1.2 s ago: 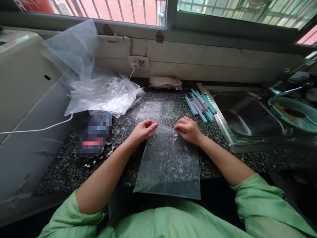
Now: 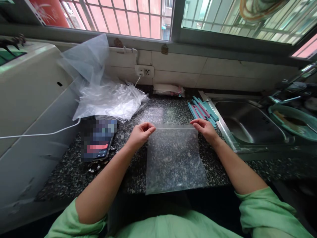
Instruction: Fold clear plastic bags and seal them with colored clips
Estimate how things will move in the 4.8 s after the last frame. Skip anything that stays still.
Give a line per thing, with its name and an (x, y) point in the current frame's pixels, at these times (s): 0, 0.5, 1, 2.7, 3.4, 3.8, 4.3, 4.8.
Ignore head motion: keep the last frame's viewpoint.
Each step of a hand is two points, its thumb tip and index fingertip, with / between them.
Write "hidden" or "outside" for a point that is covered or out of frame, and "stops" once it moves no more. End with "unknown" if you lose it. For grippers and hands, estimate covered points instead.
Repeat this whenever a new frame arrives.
clear plastic zip bag: (175, 159) (168, 171) (165, 169) (170, 163) (170, 160) (169, 150) (166, 156) (170, 164)
left hand: (158, 128)/(154, 131) (164, 133)/(161, 135) (164, 132)/(159, 134) (162, 132)/(157, 134) (160, 131)/(156, 132) (155, 125)/(153, 128) (156, 127)/(153, 118) (160, 134)/(160, 136)
right hand: (191, 123)/(190, 124) (176, 138)/(174, 138) (173, 139)/(174, 141) unknown

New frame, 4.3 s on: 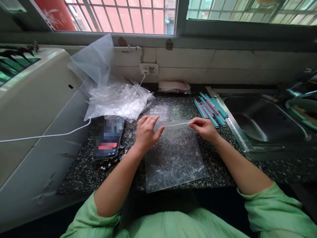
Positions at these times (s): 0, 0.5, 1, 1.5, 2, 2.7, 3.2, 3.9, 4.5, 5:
clear plastic zip bag: (173, 155) (178, 163) (178, 166) (179, 168) (179, 168) (178, 170) (178, 171) (177, 170) (179, 167) (178, 132)
left hand: (163, 126)/(160, 117) (167, 132)/(167, 135) (170, 133)/(171, 135) (172, 134)/(173, 137) (172, 135)/(173, 137) (173, 136)/(174, 140) (173, 137)/(174, 139) (171, 136)/(172, 138) (168, 134)/(168, 136) (156, 124)/(155, 125)
right hand: (188, 124)/(189, 126) (186, 125)/(187, 126) (184, 127)/(185, 130) (183, 130)/(183, 132) (182, 128)/(184, 132) (178, 132)/(180, 135) (177, 135)/(179, 137) (176, 134)/(178, 137) (178, 131)/(179, 134) (199, 114)/(200, 116)

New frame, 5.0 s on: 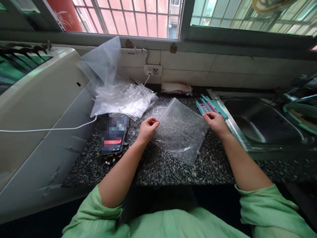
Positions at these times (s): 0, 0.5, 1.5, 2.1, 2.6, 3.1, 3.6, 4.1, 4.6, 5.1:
clear plastic zip bag: (180, 131) (177, 117) (176, 131) (176, 131) (179, 149) (178, 154) (176, 157) (178, 156) (174, 156) (172, 155)
left hand: (159, 122)/(158, 123) (156, 120)/(154, 120) (156, 121)/(156, 118) (159, 121)/(158, 115) (167, 128)/(166, 124) (165, 127)/(167, 123) (165, 126)/(169, 122) (167, 129)/(166, 129) (171, 127)/(166, 129) (172, 127)/(166, 129)
right hand: (200, 113)/(201, 116) (194, 121)/(195, 122) (197, 121)/(198, 121) (198, 120)/(198, 120) (188, 135)/(188, 136) (180, 140)/(183, 143) (185, 148)/(186, 149) (178, 136)/(181, 140) (181, 130)/(185, 134) (183, 129)/(184, 133)

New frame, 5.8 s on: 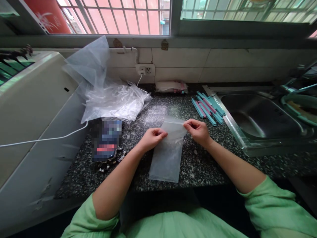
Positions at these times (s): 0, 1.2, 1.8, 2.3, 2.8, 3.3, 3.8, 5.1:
clear plastic zip bag: (168, 151) (164, 155) (166, 154) (164, 153) (163, 155) (163, 155) (163, 155) (158, 154)
long teal sealing clip: (197, 108) (197, 108) (197, 108) (197, 108) (196, 107) (193, 107) (173, 120) (167, 125)
left hand: (170, 135)/(166, 137) (169, 130)/(166, 133) (168, 129)/(165, 133) (168, 129)/(165, 134) (166, 127)/(164, 132) (166, 128)/(162, 133) (165, 128)/(162, 131) (159, 129)/(154, 131)
right hand: (183, 124)/(184, 128) (178, 130)/(182, 132) (180, 128)/(182, 132) (195, 115)/(195, 116) (198, 114)/(200, 113) (198, 113)/(200, 114) (184, 125)/(186, 124) (179, 131)/(181, 128)

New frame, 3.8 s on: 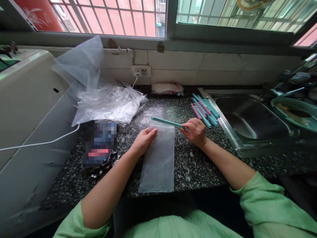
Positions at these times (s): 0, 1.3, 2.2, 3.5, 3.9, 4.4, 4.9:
clear plastic zip bag: (158, 158) (154, 157) (152, 157) (154, 157) (154, 156) (158, 151) (161, 154)
long teal sealing clip: (168, 123) (162, 129) (162, 128) (164, 125) (181, 125) (184, 122) (182, 127)
left hand: (161, 131)/(157, 134) (154, 131)/(150, 134) (149, 125)/(149, 130) (148, 121)/(150, 128) (146, 121)/(148, 127) (155, 126)/(155, 126) (158, 130)/(160, 126)
right hand: (180, 127)/(182, 127) (175, 133)/(177, 130) (175, 133)/(176, 131) (179, 128)/(178, 126) (180, 125)/(181, 124) (181, 124)/(182, 122) (178, 128)/(179, 126)

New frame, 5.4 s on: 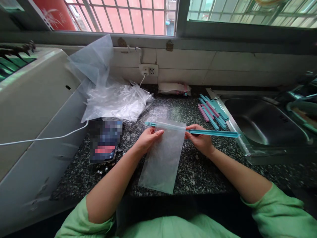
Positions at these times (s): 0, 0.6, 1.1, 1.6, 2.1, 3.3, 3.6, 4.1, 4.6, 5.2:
clear plastic zip bag: (164, 157) (163, 155) (163, 154) (164, 154) (165, 155) (164, 155) (164, 156) (165, 157) (168, 148) (165, 157)
long teal sealing clip: (190, 131) (187, 131) (187, 131) (186, 131) (170, 129) (166, 128) (167, 130) (168, 131) (173, 123) (169, 131)
left hand: (166, 131)/(164, 132) (163, 129)/(158, 132) (164, 129)/(158, 133) (163, 129)/(159, 131) (164, 130)/(160, 131) (160, 126)/(155, 135) (161, 127)/(156, 135) (162, 128)/(156, 136) (171, 140)/(165, 145) (166, 131)/(163, 132)
right hand: (184, 132)/(185, 130) (184, 133)/(185, 131) (185, 133)/(185, 131) (185, 133)/(185, 126) (186, 135)/(186, 130) (183, 134)/(177, 129) (181, 133)/(180, 126) (180, 136)/(181, 136) (185, 129)/(186, 131) (179, 135)/(180, 134)

